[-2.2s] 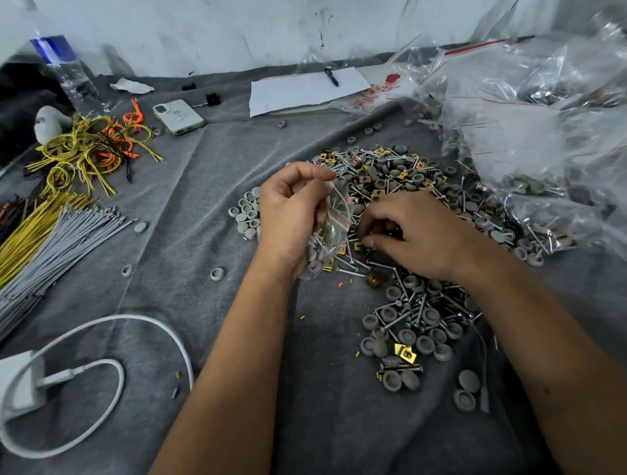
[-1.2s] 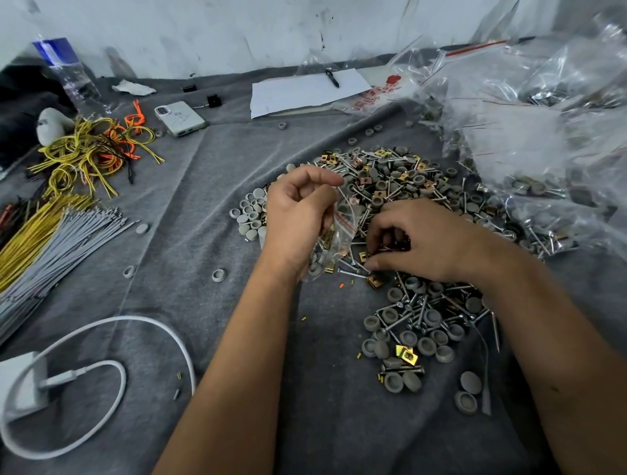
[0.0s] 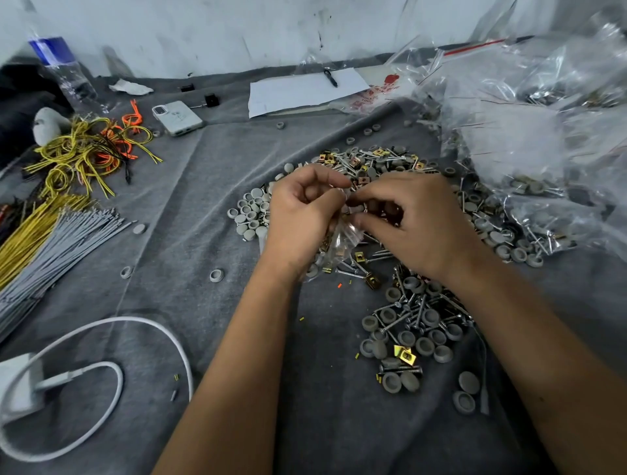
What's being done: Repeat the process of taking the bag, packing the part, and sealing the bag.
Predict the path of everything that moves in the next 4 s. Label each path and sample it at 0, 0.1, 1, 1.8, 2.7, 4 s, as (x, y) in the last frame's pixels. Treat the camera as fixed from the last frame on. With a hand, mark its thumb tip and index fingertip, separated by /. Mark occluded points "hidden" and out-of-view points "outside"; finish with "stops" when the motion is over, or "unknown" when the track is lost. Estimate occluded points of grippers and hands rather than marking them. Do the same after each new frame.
clear zip bag filled with hardware: (339, 239) (343, 233) (350, 187) (363, 171) (380, 235) (369, 242)
left hand: (336, 200)/(344, 188) (334, 197)/(342, 186) (277, 152)/(330, 170) (361, 209)/(360, 205) (362, 194)/(375, 202) (360, 195)/(360, 196)
right hand: (354, 217)/(351, 203) (356, 200)/(355, 202) (392, 136)/(381, 134) (390, 164)/(381, 185) (388, 162)/(380, 181) (370, 184)/(366, 191)

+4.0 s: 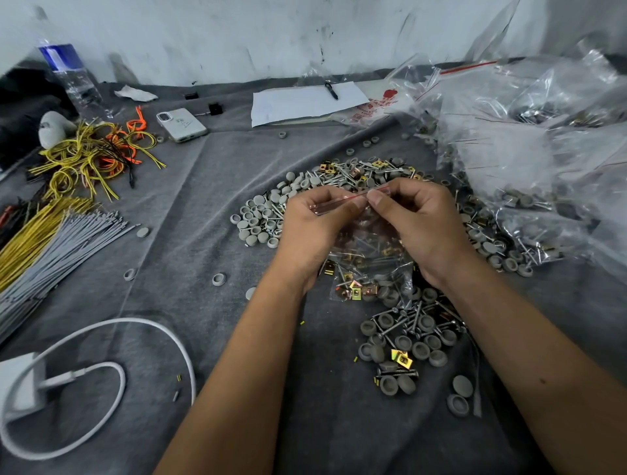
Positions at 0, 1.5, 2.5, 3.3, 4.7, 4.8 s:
left hand: (360, 205)/(360, 206) (345, 199)/(343, 206) (353, 200)/(356, 200) (357, 198)/(357, 196) (366, 204)/(363, 198) (366, 207)/(363, 200)
right hand: (370, 194)/(366, 201) (387, 184)/(382, 193) (378, 189)/(375, 198) (374, 193)/(370, 194) (373, 195)/(370, 198) (370, 195)/(368, 199)

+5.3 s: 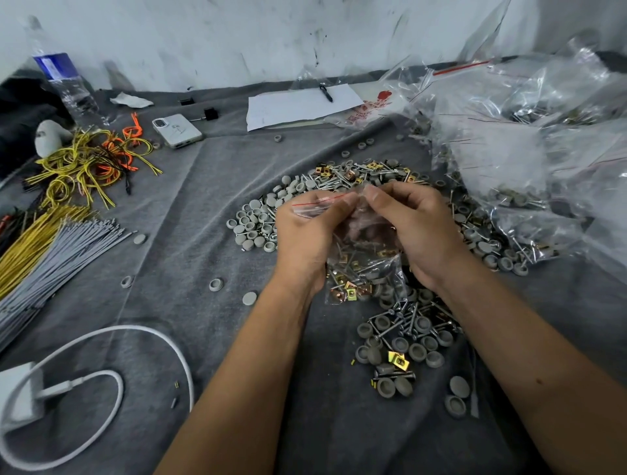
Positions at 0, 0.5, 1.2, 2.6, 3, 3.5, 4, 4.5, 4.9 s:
clear zip bag filled with hardware: (363, 250) (362, 189) hidden (511, 211) stops
clear zip bag: hidden hidden hidden outside outside (361, 196) (284, 210) (344, 239) (343, 229)
left hand: (354, 205)/(349, 206) (336, 182)/(345, 200) (557, 188)/(540, 193) (588, 232)/(613, 247) (583, 126)/(596, 168) (318, 192)/(336, 185) (295, 201)/(279, 204) (345, 227)/(348, 232) (350, 227)/(341, 221)
right hand: (365, 190)/(362, 205) (386, 181)/(378, 198) (556, 184)/(561, 169) outside outside (386, 173)/(390, 188) (298, 179)/(303, 218) (353, 197)/(353, 219) (352, 222)/(354, 204)

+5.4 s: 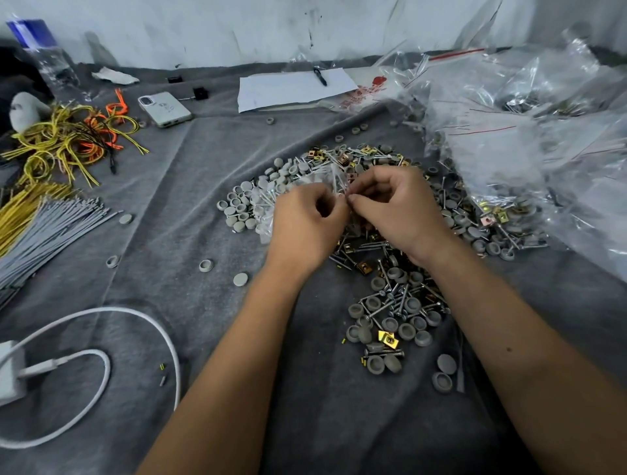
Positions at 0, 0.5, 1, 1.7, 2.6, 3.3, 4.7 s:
clear zip bag: (304, 194) (225, 146) (297, 193) (317, 188) (334, 210) (327, 190) (320, 183)
left hand: (339, 202)/(333, 221) (249, 178)/(244, 189) (314, 199)/(293, 186) (321, 197)/(313, 219) (299, 189)/(295, 204) (342, 211)/(338, 218) (314, 185)/(318, 188)
right hand: (350, 200)/(347, 197) (337, 245)/(342, 233) (351, 244)/(355, 236) (348, 191)/(347, 183) (362, 195)/(367, 195) (355, 192)/(361, 195) (343, 198)/(342, 184)

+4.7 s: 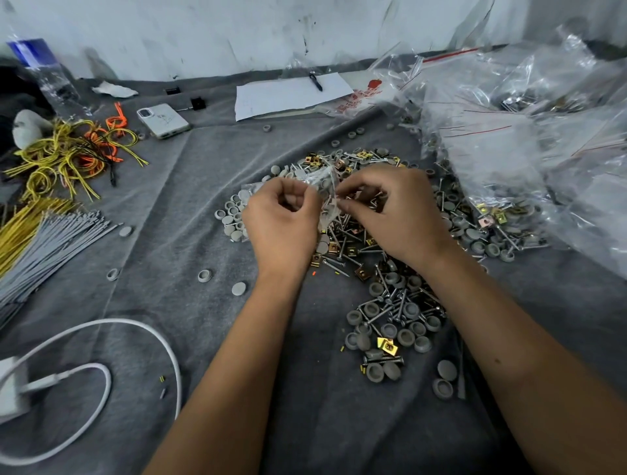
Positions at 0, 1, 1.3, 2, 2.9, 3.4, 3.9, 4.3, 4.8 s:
clear zip bag: (315, 190) (330, 197) (331, 199) (314, 194) (328, 195) (323, 190) (312, 192) (330, 193) (323, 192)
left hand: (309, 192)/(313, 195) (322, 197)/(324, 200) (323, 194)/(323, 198) (303, 187)/(305, 190) (324, 196)/(324, 202) (314, 191)/(316, 194) (297, 191)/(303, 192) (325, 196)/(326, 202) (318, 192)/(319, 195)
right hand: (338, 204)/(338, 190) (355, 184)/(350, 175) (340, 198)/(342, 188) (331, 230)/(345, 227) (347, 207)/(343, 199) (339, 200)/(338, 190) (345, 212)/(352, 209) (348, 199)/(341, 191) (336, 218)/(325, 208)

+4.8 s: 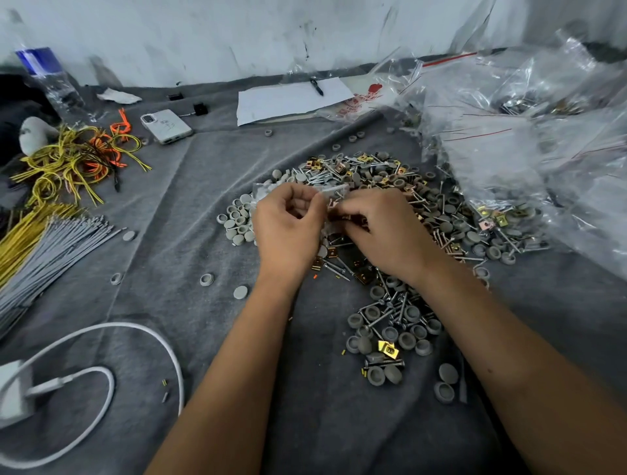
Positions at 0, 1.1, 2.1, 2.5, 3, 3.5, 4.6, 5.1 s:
clear zip bag: (323, 196) (330, 201) (246, 193) (138, 194) (183, 184) (235, 219) (321, 206) (318, 205)
left hand: (319, 196)/(319, 199) (325, 200)/(325, 205) (221, 178)/(225, 184) (105, 174)/(107, 185) (167, 179)/(170, 181) (297, 201)/(299, 206) (309, 197)/(311, 204) (304, 199)/(306, 203)
right hand: (337, 221)/(325, 212) (352, 188)/(352, 177) (283, 274)/(284, 261) (231, 288)/(241, 279) (208, 277)/(222, 276) (327, 228)/(320, 220) (332, 218)/(324, 207) (338, 258)/(345, 247)

